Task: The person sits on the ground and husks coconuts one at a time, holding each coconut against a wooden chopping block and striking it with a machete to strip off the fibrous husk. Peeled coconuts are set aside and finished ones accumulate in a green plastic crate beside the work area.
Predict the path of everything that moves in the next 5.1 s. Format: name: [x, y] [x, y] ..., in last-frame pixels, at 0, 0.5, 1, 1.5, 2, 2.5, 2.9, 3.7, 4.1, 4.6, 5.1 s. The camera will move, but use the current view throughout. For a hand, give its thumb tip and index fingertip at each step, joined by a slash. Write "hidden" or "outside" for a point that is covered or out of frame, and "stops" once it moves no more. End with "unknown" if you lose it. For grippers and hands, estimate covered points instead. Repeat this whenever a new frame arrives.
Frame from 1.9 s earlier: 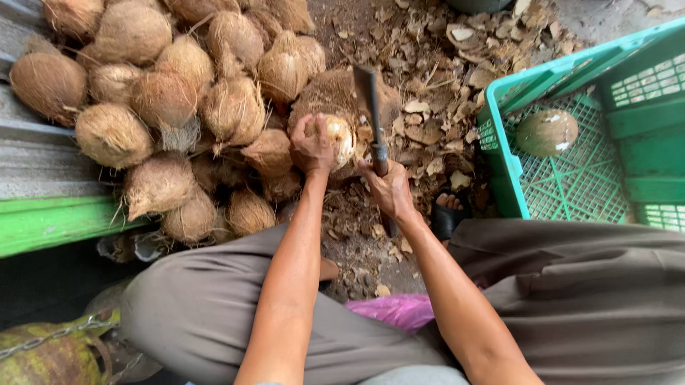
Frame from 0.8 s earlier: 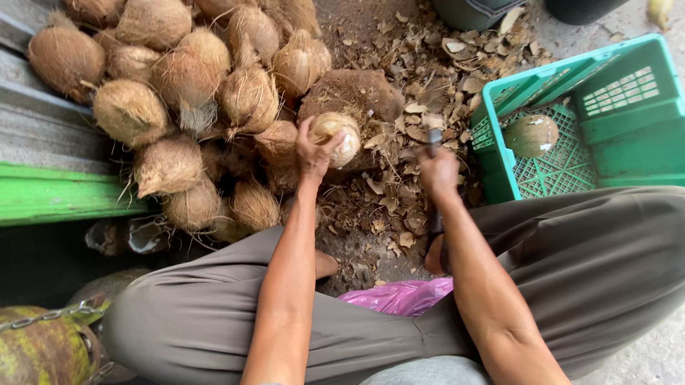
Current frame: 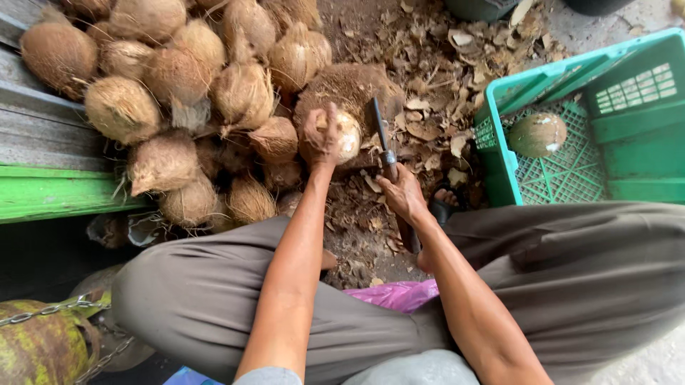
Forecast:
machete with dark handle: [390, 163] [380, 162] [379, 161] [390, 157] [396, 139] [383, 159] [383, 155] [403, 139] [409, 134] [368, 164] [372, 146]
left hand: [331, 108]/[328, 120] [323, 111]/[329, 122] [320, 112]/[327, 123] [321, 113]/[326, 124] [320, 113]/[324, 125] [320, 114]/[322, 127] [320, 117]/[324, 125] [322, 110]/[325, 121] [322, 117]/[323, 126] [318, 110]/[319, 121] [324, 109]/[327, 122]
right hand: [379, 177]/[388, 180] [370, 165]/[378, 180] [366, 171]/[376, 185] [375, 168]/[383, 183] [374, 161]/[380, 180] [366, 167]/[375, 185] [364, 168]/[375, 187] [380, 156]/[385, 172] [378, 155]/[382, 174] [359, 173]/[365, 186] [361, 175]/[368, 181]

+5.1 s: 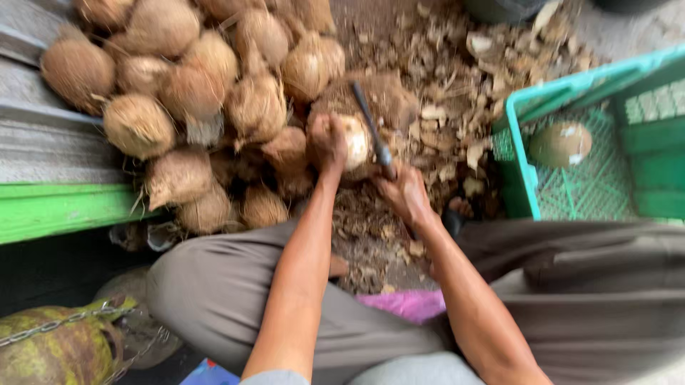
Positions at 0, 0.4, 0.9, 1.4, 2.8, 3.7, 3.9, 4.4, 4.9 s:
pale partly peeled coconut: [342, 142] [341, 148] [338, 141] [341, 150] [332, 152] [328, 141] [331, 137] [307, 125] [342, 148]
machete with dark handle: [384, 157] [384, 176] [404, 157] [391, 163] [376, 176] [382, 177] [378, 172] [372, 169] [471, 134]
left hand: [336, 118]/[339, 130] [332, 119]/[337, 129] [333, 126]/[317, 114] [339, 124]/[328, 126] [334, 128]/[325, 126] [332, 115]/[303, 112] [359, 140]/[303, 113] [305, 120]/[274, 113] [360, 156]/[339, 112]
right hand: [373, 187]/[380, 193] [372, 190]/[386, 199] [390, 176]/[399, 190] [377, 180]/[387, 196] [365, 188]/[375, 203] [369, 195]/[381, 205] [369, 191]/[382, 199] [360, 188]/[373, 199] [447, 143]/[452, 152]

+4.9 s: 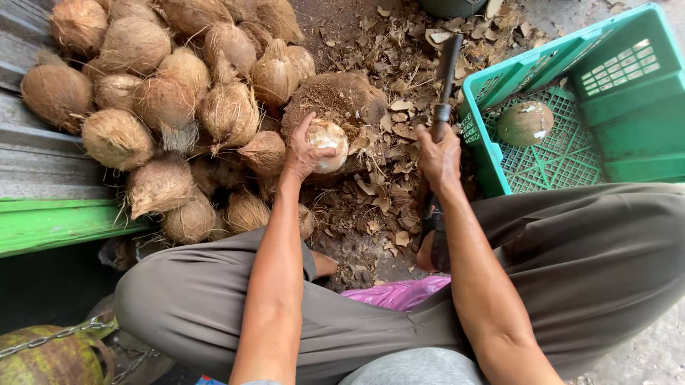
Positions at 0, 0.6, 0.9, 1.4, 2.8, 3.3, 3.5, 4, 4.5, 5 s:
machete with dark handle: [441, 115] [377, 141] [363, 158] [364, 151] [379, 143] [370, 160] [372, 146] [372, 143] [377, 147] [368, 145]
left hand: [341, 151]/[316, 111] [303, 115]/[310, 133] [308, 117]/[313, 130] [301, 121]/[309, 136] [303, 123]/[310, 138] [303, 123]/[308, 139] [302, 113]/[308, 136] [306, 121]/[308, 136] stops
right hand: [419, 127]/[426, 136] [368, 160]/[375, 169] [352, 169]/[366, 182] [354, 167]/[361, 181] [360, 162]/[368, 178] [356, 167]/[365, 181] stops

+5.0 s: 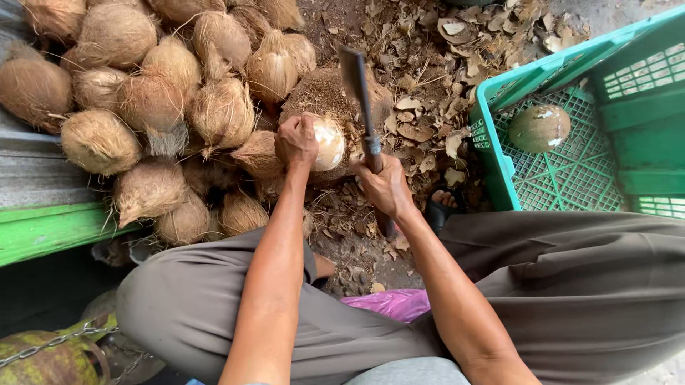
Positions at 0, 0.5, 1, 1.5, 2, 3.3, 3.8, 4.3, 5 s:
machete with dark handle: [371, 144] [364, 161] [384, 136] [369, 153] [374, 153] [378, 146] [373, 147] [373, 163] [361, 154]
left hand: [304, 115]/[306, 133] [306, 111]/[311, 129] [345, 128]/[320, 105] [315, 109]/[315, 123] [315, 113]/[302, 119] [316, 115]/[304, 110] [317, 121]/[308, 115] [324, 118]/[308, 117] [292, 115]/[293, 132]
right hand: [357, 165]/[370, 180] [353, 182]/[370, 195] [372, 148]/[382, 158] [358, 170]/[369, 184] [366, 174]/[380, 185] [359, 171]/[369, 183] [356, 169]/[369, 187] [365, 182]/[375, 190] [352, 169]/[361, 181]

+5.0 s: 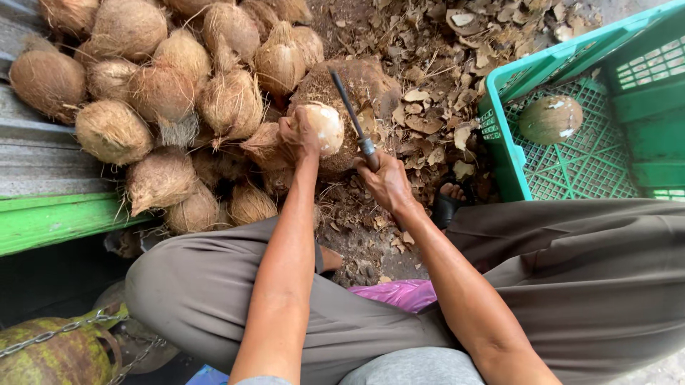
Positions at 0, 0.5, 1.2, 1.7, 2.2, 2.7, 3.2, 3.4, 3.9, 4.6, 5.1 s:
pale partly peeled coconut: [317, 130] [320, 133] [317, 134] [321, 129] [321, 130] [329, 130] [331, 136] [331, 130] [330, 130] stops
machete with dark handle: [367, 148] [358, 156] [388, 148] [388, 135] [377, 143] [374, 143] [369, 151] [369, 136] [372, 147] [377, 156] [402, 127]
left hand: [299, 110]/[300, 127] [305, 115]/[299, 129] [311, 107]/[284, 102] [345, 146]/[306, 91] [309, 98]/[301, 90] [315, 105]/[321, 104] [321, 105]/[327, 113] [320, 109]/[321, 106] [322, 112]/[317, 106] [318, 109]/[317, 105] [342, 125]/[319, 112]
right hand: [359, 163]/[367, 175] [359, 170]/[365, 182] [380, 160]/[387, 168] [377, 154]/[388, 166] [364, 157]/[381, 172] [365, 156]/[374, 171] [362, 164]/[367, 174] [359, 161]/[368, 174] [364, 170]/[376, 182] [365, 169]/[379, 181] [388, 145]/[395, 155]

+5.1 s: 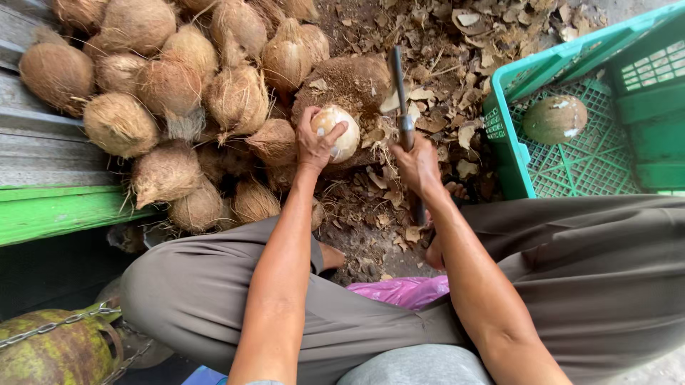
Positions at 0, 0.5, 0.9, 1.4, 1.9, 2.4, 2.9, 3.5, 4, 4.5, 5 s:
machete with dark handle: [407, 126] [371, 153] [369, 151] [376, 154] [381, 154] [376, 150] [390, 129] [381, 150] [387, 130] [378, 154] [394, 124]
left hand: [346, 123]/[324, 110] [317, 101]/[312, 106] [318, 99]/[308, 107] [315, 99]/[296, 105] [325, 105]/[316, 109] [335, 108]/[331, 108] [340, 117]/[324, 104] [333, 116]/[319, 102] [334, 112]/[324, 100] [349, 126]/[308, 101] [343, 124]/[312, 105]
right hand: [392, 144]/[399, 154] [365, 165]/[372, 173] [366, 161]/[374, 173] [368, 163]/[372, 177] [369, 165]/[383, 182] [364, 163]/[382, 180] [375, 154]/[383, 166] [371, 174]/[388, 178] [368, 157]/[375, 169] [369, 172]/[376, 183] [380, 142]/[392, 154]

